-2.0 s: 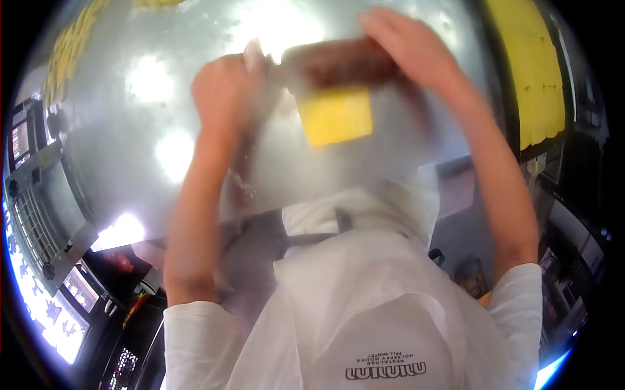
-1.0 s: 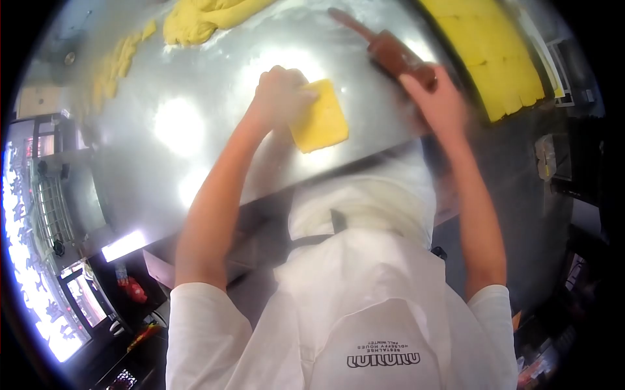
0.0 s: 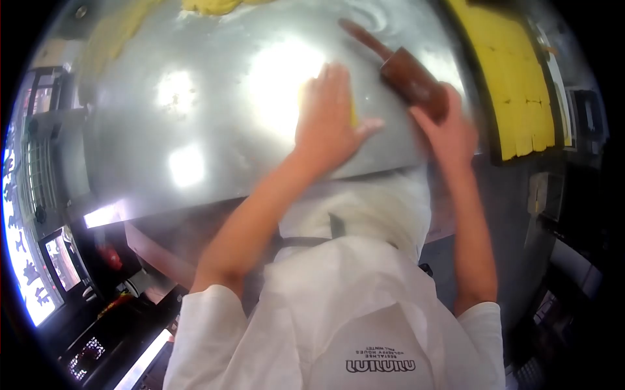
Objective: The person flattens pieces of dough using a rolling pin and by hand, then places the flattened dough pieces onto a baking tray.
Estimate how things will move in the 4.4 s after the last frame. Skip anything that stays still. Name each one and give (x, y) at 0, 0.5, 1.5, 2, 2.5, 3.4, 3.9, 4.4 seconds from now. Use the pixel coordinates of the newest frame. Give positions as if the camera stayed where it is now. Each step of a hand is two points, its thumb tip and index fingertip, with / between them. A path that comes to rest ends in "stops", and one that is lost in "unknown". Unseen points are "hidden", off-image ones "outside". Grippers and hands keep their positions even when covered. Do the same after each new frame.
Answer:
brown wooden rolling pin: (414, 84) (329, 110) (341, 143) (418, 60) (416, 54) stops
left hand: (376, 117)/(342, 67) (267, 90)/(262, 102) (282, 132)/(278, 139) (376, 145)/(343, 83) (299, 68)/(303, 53) (313, 130)/(306, 75) (319, 149)/(305, 95) (366, 162)/(340, 101)
right hand: (415, 110)/(442, 83) (345, 83)/(362, 76) (379, 113)/(382, 113) (443, 79)/(443, 86) (411, 94)/(419, 68) (354, 101)/(361, 58) (341, 142)/(358, 85) (389, 130)/(394, 110)

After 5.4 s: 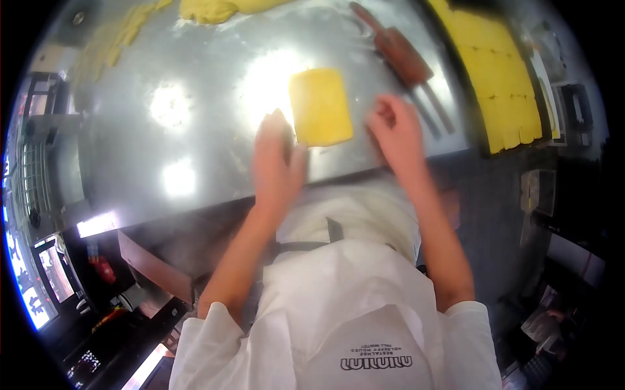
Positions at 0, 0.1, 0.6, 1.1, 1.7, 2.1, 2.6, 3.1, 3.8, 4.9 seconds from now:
flat yellow dough sheet: (320, 107) (320, 107) (320, 107) (320, 107) (320, 107) (320, 107) (323, 108) (319, 100) (370, 143) (461, 3)
left hand: (302, 145)/(282, 113) (309, 153)/(293, 120) (277, 127)/(263, 103) (270, 81)/(271, 76) (278, 86)/(271, 75) (271, 93)/(263, 76) (323, 84)/(314, 72) (320, 77)/(308, 69) (313, 125)/(305, 115) outside
right hand: (368, 116)/(378, 103) (351, 110)/(365, 97) (335, 80)/(339, 71) (322, 63)/(308, 68) (293, 76)/(308, 75) (352, 49)/(357, 53) (398, 147)/(398, 147) (384, 131)/(370, 132) (398, 128)/(376, 117) (473, 11)/(471, 16)

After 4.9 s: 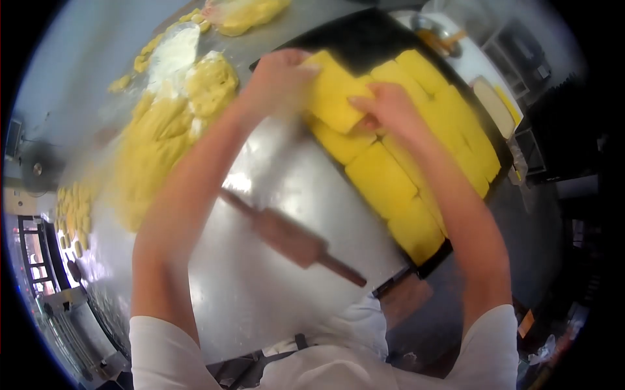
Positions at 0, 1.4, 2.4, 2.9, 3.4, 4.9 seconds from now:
brown wooden rolling pin: (289, 238) (289, 238) (289, 238) (287, 239) (287, 261) (247, 210)
flat yellow dough sheet: (335, 92) (333, 66) stops
left hand: (320, 67)/(314, 63) (324, 64)/(319, 40) (244, 230)/(223, 194) (301, 344)/(293, 310) (205, 307)/(178, 290) (94, 227)/(93, 228)
right hand: (352, 100)/(354, 103) (362, 65)/(370, 66) (324, 161)/(326, 127) (293, 264)/(277, 235) (290, 277)/(275, 263) (245, 217)/(222, 190)

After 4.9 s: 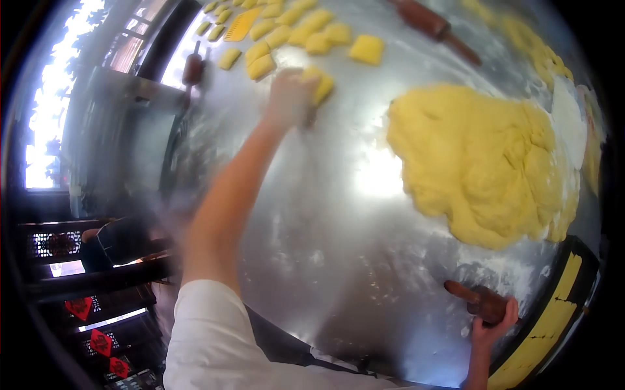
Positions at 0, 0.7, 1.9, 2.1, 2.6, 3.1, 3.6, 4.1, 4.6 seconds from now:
square yellow dough piece: (317, 85) (388, 288) (388, 288) (388, 288) (388, 288) (388, 288) (388, 288) (388, 288) (399, 290)
square yellow dough piece: (261, 67) (255, 57) (305, 152) (346, 251) stops
small thick yellow dough piece: (258, 51) (258, 51) (258, 51) (258, 51) (263, 63) (263, 89) (354, 150) (311, 98) (308, 93)
left hand: (319, 84)/(305, 76) (274, 68)/(265, 57) (302, 148)/(302, 140) (338, 203)/(335, 188) (262, 69)/(257, 62) (257, 80)/(255, 78) (345, 148)/(343, 140) (299, 93)/(288, 83) (386, 299)/(416, 274)
right hand: (486, 312)/(511, 302) (487, 315)/(512, 302) (487, 311)/(514, 302) (487, 310)/(514, 301) (484, 310)/(513, 302) (475, 318)/(502, 302) (480, 309)/(512, 300) stops

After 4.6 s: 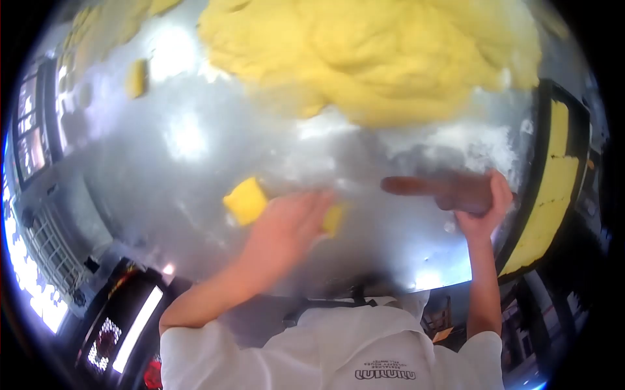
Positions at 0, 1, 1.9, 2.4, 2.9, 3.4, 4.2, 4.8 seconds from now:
brown wooden rolling pin: (464, 192) (490, 231) (501, 248) (487, 249) (475, 255) (468, 261) (468, 245) (400, 283)
square yellow dough piece: (327, 218) hidden (314, 255) (304, 273) (399, 284) (405, 302) (402, 325) (398, 342)
left hand: (318, 235)/(331, 195) (389, 233)/(389, 225) (500, 205)/(517, 168) (351, 261)/(330, 254) (399, 279)/(410, 265) (403, 286)/(416, 270) (418, 276)/(413, 253) (344, 273)/(335, 265)
right hand: (458, 196)/(493, 177) (479, 245)/(505, 235) (487, 259)/(509, 255) (476, 259)/(503, 254) (463, 266)/(492, 260) (459, 269)/(488, 263) (464, 257)/(491, 247) (411, 297)/(427, 273)

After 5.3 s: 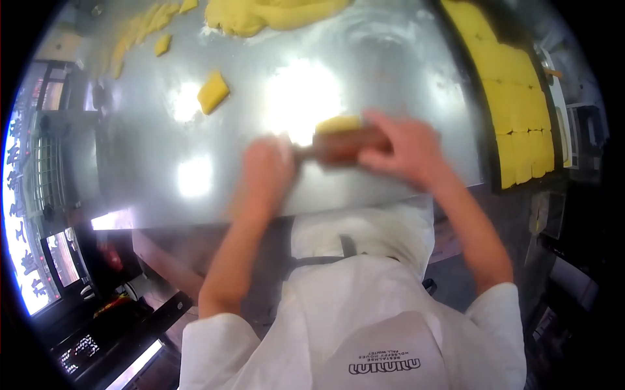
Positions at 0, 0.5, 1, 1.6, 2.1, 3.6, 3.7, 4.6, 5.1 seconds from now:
brown wooden rolling pin: (350, 147) (419, 93) (425, 117) (409, 118) (347, 108) (439, 113) (435, 116) (349, 148) (339, 95)
square yellow dough piece: (339, 134) (349, 146) (355, 157) (345, 147) (345, 147) (343, 84) (343, 125) (336, 130) (336, 130)
left hand: (284, 135)/(280, 153) (337, 129)/(320, 118) (364, 163)/(353, 144) (325, 137)/(298, 107) (294, 98)/(284, 109) (347, 111)/(353, 95) (347, 153)/(352, 139) (289, 138)/(285, 128) (279, 91)/(278, 109)
right hand: (363, 157)/(372, 114) (430, 109)/(441, 99) (427, 142)/(451, 115) (410, 147)/(430, 115) (367, 84)/(373, 84) (440, 135)/(458, 123) (434, 140)/(455, 124) (369, 158)/(374, 129) (354, 60)/(364, 69)

